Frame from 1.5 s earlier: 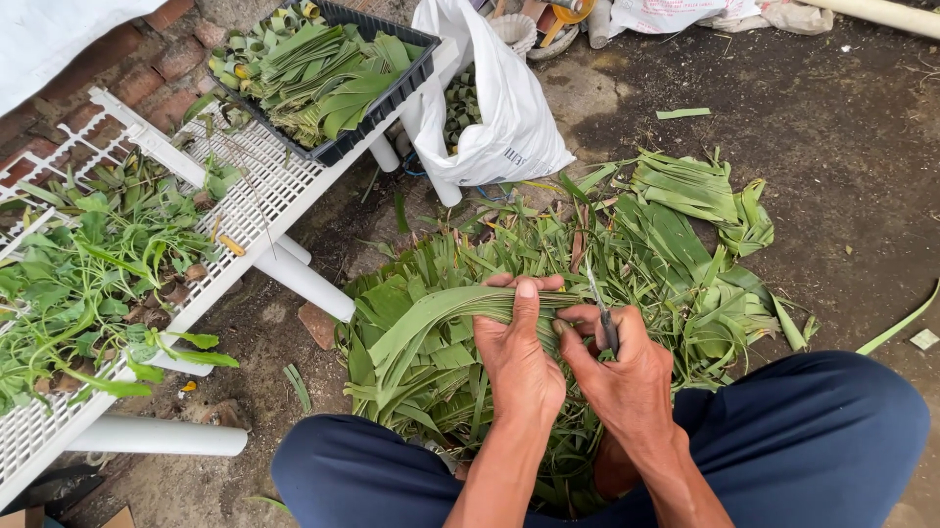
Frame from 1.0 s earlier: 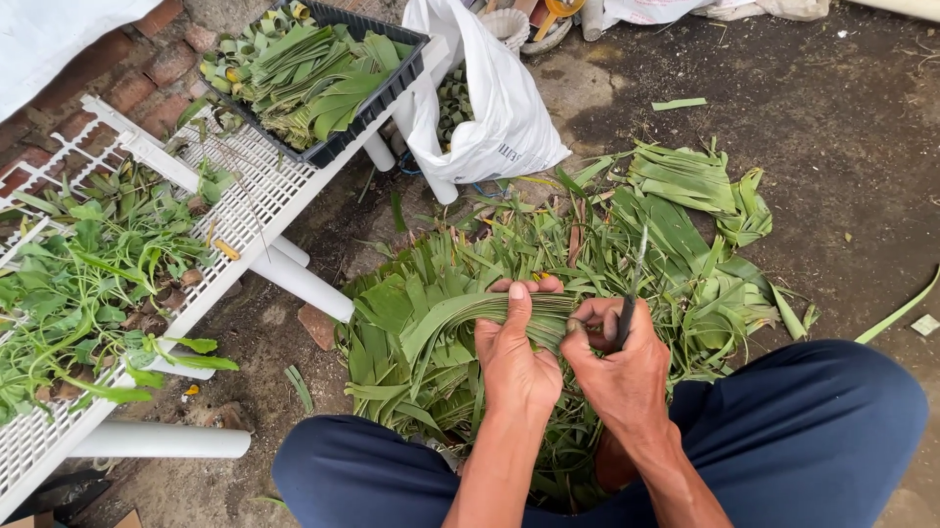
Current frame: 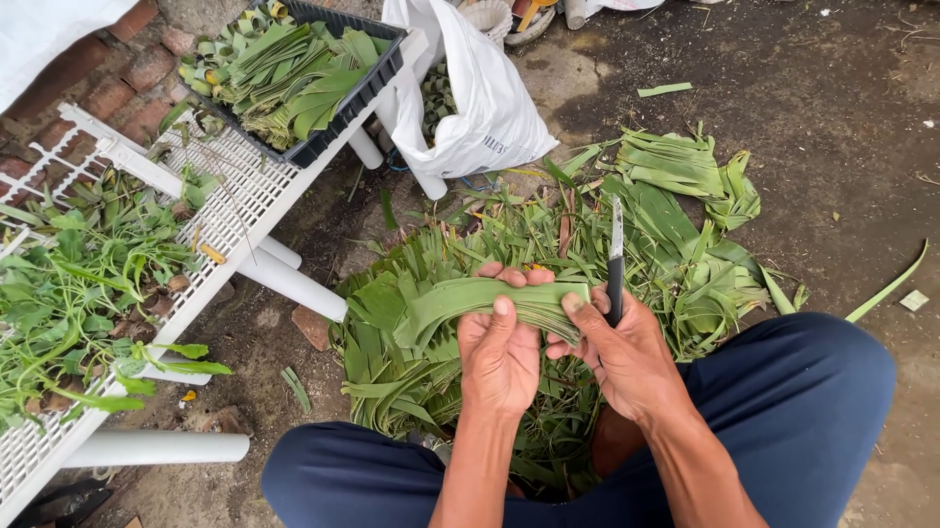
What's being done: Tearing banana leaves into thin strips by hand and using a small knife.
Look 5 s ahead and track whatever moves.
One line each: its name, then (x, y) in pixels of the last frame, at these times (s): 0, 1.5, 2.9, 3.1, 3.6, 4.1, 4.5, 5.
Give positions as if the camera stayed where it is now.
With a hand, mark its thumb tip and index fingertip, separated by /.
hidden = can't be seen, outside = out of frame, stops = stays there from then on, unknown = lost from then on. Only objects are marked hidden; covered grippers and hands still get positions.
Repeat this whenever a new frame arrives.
small black-handled knife: (615, 264) (667, 330) (632, 293) (625, 293) (630, 315) (560, 338) (551, 326) (563, 347)
left hand: (509, 296)/(498, 266) (502, 290)/(496, 267) (502, 308)/(500, 275) (515, 319)/(504, 278) (493, 309)/(488, 275) (481, 309)/(480, 276) (485, 305)/(488, 272) (484, 307)/(490, 281)
right hand: (567, 294)/(588, 308) (579, 325)/(628, 362) (592, 313)/(585, 326) (573, 323)/(603, 334) (636, 331)/(596, 354) (563, 366)/(555, 374) (563, 359)/(553, 356) (553, 359)/(549, 349)

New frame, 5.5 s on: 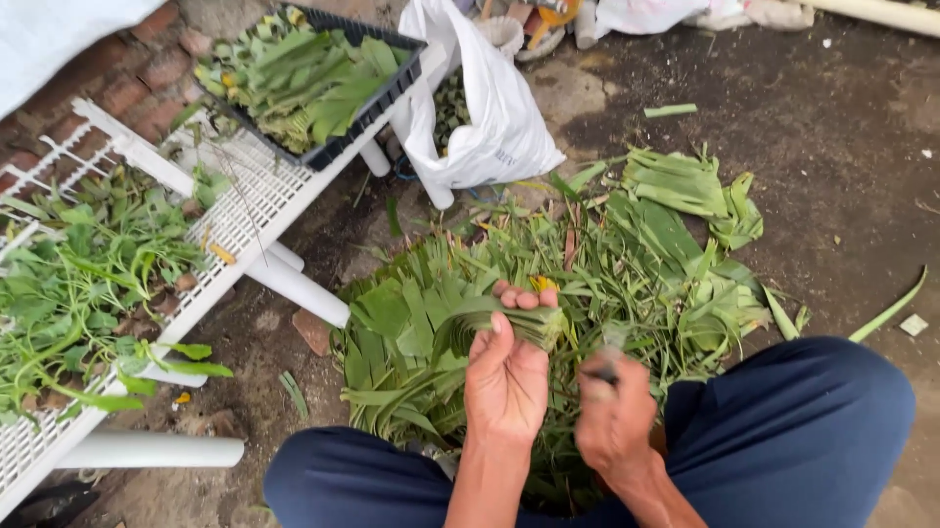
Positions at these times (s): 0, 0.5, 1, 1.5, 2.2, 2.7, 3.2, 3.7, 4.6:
small black-handled knife: (608, 362) (606, 356) (589, 338) (579, 354) (561, 360) (534, 375) (537, 375) (549, 369) (572, 356)
bundle of banana leaf strips: (499, 315) (491, 315) (473, 323) (466, 333) (483, 361) (497, 381) (502, 382) (531, 378) (536, 370)
left hand: (503, 315)/(505, 285) (504, 317)/(503, 289) (518, 359)/(516, 316) (479, 349)/(501, 317) (511, 396)/(506, 403) (512, 424)/(499, 438) (514, 435)/(491, 426) (527, 412)/(525, 411) (545, 389)/(548, 401)
right hand: (577, 369)/(577, 351) (584, 367)/(581, 361) (578, 359)/(558, 405) (546, 379)/(550, 387) (525, 357)/(531, 379) (490, 395)/(520, 391) (495, 391)/(523, 385) (525, 323)/(572, 328) (545, 368)/(557, 377)

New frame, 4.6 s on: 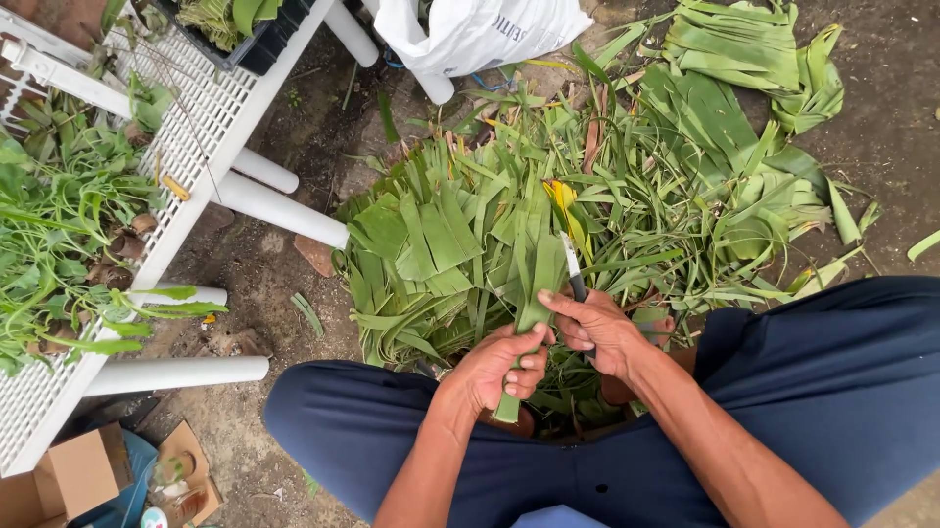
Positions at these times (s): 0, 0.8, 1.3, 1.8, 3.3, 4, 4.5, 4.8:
small black-handled knife: (577, 285) (589, 288) hidden hidden (570, 279) (548, 316) (559, 320) (593, 303)
bundle of banana leaf strips: (536, 301) (529, 279) (536, 283) (545, 282) (481, 283) (458, 284) (474, 276) (474, 252)
left hand: (545, 323)/(547, 334) (540, 337)/(527, 318) (546, 344)/(528, 322) (543, 334)/(531, 328) (487, 280)/(505, 273) (458, 276)/(473, 271) (484, 270)/(498, 272) (501, 269)/(511, 271)
right hand: (546, 299)/(560, 307) (558, 310)/(562, 305) (562, 297)/(569, 288) (574, 294)/(590, 284) (545, 295)/(541, 317) (519, 342)/(516, 322) (533, 330)/(544, 317) (545, 314)/(549, 326)

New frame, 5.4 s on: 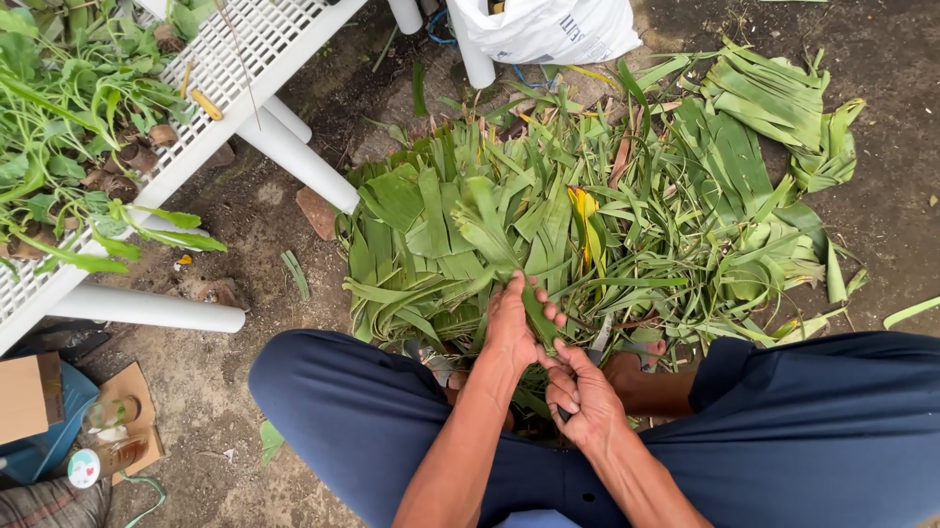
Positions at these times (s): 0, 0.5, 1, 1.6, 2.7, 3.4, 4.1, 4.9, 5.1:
small black-handled knife: (590, 359) (580, 359) (598, 275) (601, 194) (559, 140) (600, 81) (598, 88) (605, 92) (605, 93)
bundle of banana leaf strips: (507, 261) (504, 262) (530, 250) (546, 194) (549, 80) (588, 17) (583, 33) (606, 32) (602, 35)
left hand: (520, 272)/(535, 282) (517, 266)/(530, 284) (532, 291)/(545, 302) (536, 224)/(543, 242) (509, 101)/(526, 135) (546, 83)/(543, 82) (511, 28)/(550, 80) (554, 93)/(564, 92) (555, 94)/(561, 93)
right hand: (560, 348)/(567, 357) (542, 352)/(542, 368) (555, 296)/(572, 289) (595, 165)/(573, 190) (564, 133)/(543, 128) (605, 73)/(574, 59) (604, 82)/(579, 81) (613, 87)/(591, 79) (613, 85)/(593, 77)

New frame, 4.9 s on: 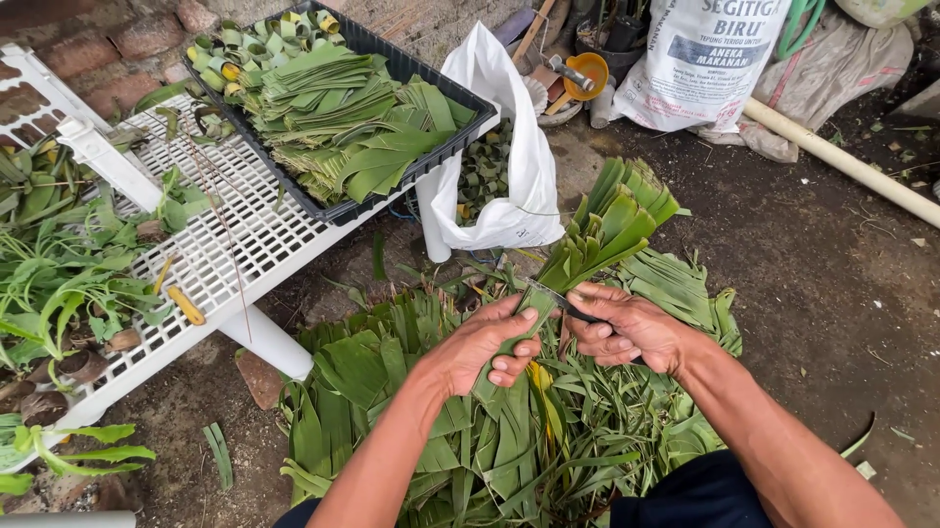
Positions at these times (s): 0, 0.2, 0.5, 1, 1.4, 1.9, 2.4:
small black-handled knife: (570, 307) (571, 308) (566, 304) (555, 301) (547, 301) (521, 289) hidden
bundle of banana leaf strips: (570, 264) (567, 266) (561, 266) (549, 276) (549, 281) (512, 361) (511, 395)
left hand: (536, 315)/(534, 302) (536, 317)/(531, 302) (524, 295)/(533, 300) (464, 274)/(543, 304) (462, 277)/(550, 310) (466, 281)/(533, 332) (540, 362)/(527, 355)
right hand: (577, 303)/(557, 295) (577, 302)/(560, 294) (576, 301)/(558, 293) (564, 302)/(539, 290) (567, 312)/(541, 296) (555, 332)/(522, 292) (554, 354)/(519, 307)

